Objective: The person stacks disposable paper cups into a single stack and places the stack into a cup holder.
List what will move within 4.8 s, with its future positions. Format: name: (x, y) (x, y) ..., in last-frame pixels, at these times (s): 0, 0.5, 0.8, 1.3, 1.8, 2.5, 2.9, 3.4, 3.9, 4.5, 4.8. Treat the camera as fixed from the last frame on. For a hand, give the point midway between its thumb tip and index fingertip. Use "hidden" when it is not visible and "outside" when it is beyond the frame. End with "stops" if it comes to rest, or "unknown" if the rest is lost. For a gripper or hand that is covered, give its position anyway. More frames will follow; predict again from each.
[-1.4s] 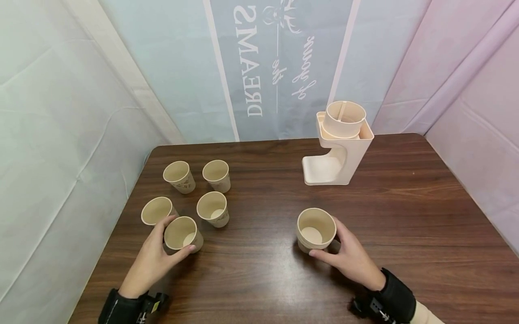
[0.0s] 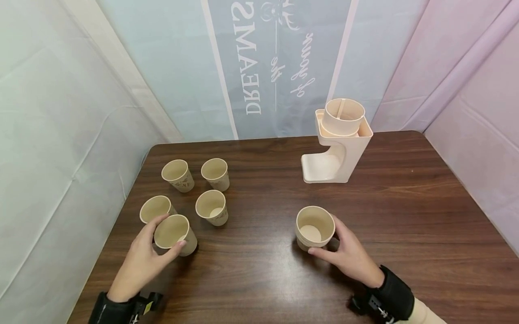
beige paper cup: (175, 234) (173, 231) (180, 224) (194, 217) (225, 210) (277, 198) (307, 204) (317, 212) (319, 219) (316, 223) (315, 224)
left hand: (177, 230) (174, 226) (180, 219) (195, 213) (230, 206) (287, 196) (316, 202) (328, 211) (329, 218) (327, 223) (324, 224)

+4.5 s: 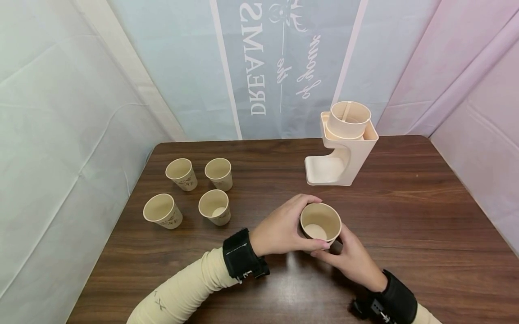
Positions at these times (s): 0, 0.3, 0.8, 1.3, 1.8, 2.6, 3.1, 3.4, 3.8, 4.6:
left hand: (330, 225) (328, 227) (328, 228) (328, 229) (328, 228) (312, 206) (280, 194) (255, 188) (225, 191) (215, 203)

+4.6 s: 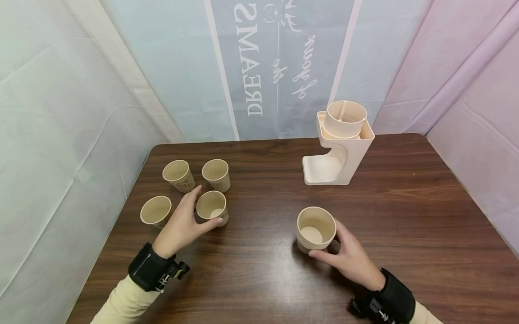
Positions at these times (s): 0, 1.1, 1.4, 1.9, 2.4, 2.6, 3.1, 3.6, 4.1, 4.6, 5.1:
beige paper cup: (212, 208) (213, 208) (213, 208) (212, 209) (214, 208) (216, 207) (226, 200) (244, 198) (275, 195) (305, 198) (319, 205)
left hand: (212, 204) (214, 205) (214, 205) (214, 205) (216, 204) (218, 203) (230, 197) (249, 196) (282, 194) (313, 199) (327, 204)

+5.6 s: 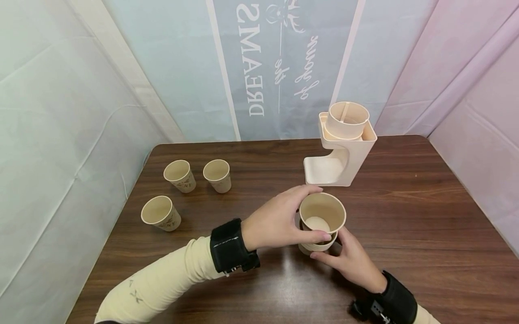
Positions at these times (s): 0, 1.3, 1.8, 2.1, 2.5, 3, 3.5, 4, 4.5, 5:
beige paper cup: (322, 215) (318, 228) stops
left hand: (331, 214) (327, 227) (327, 229) (327, 229) (326, 228) (325, 223) (302, 204) (263, 192) (211, 191) (160, 193)

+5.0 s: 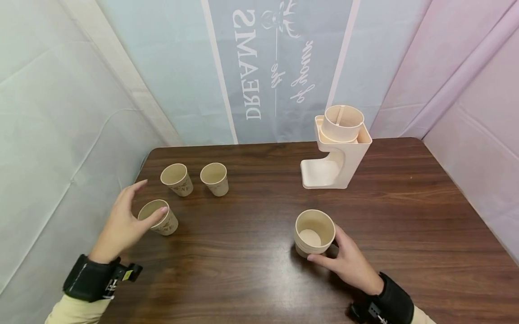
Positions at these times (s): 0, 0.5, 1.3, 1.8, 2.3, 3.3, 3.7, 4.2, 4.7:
beige paper cup: (158, 217) (158, 217) (160, 216) (159, 216) (159, 217) (163, 214) (170, 212) (183, 209) (200, 204)
left hand: (157, 196) (154, 208) (155, 212) (155, 213) (155, 213) (160, 210) (167, 208) (181, 205) (201, 200)

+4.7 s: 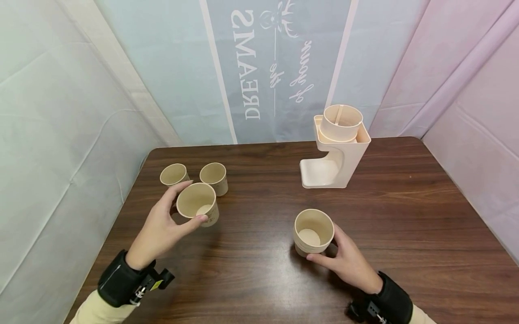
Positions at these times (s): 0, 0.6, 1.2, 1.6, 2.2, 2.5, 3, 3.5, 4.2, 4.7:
beige paper cup: (198, 203) (219, 200) (256, 190) (276, 190) (311, 197) (314, 203) (317, 214) (316, 222) (315, 228) (315, 229)
left hand: (200, 200) (224, 197) (261, 188) (283, 187) (318, 196) (321, 201) (324, 214) (325, 221) (322, 228) (322, 228)

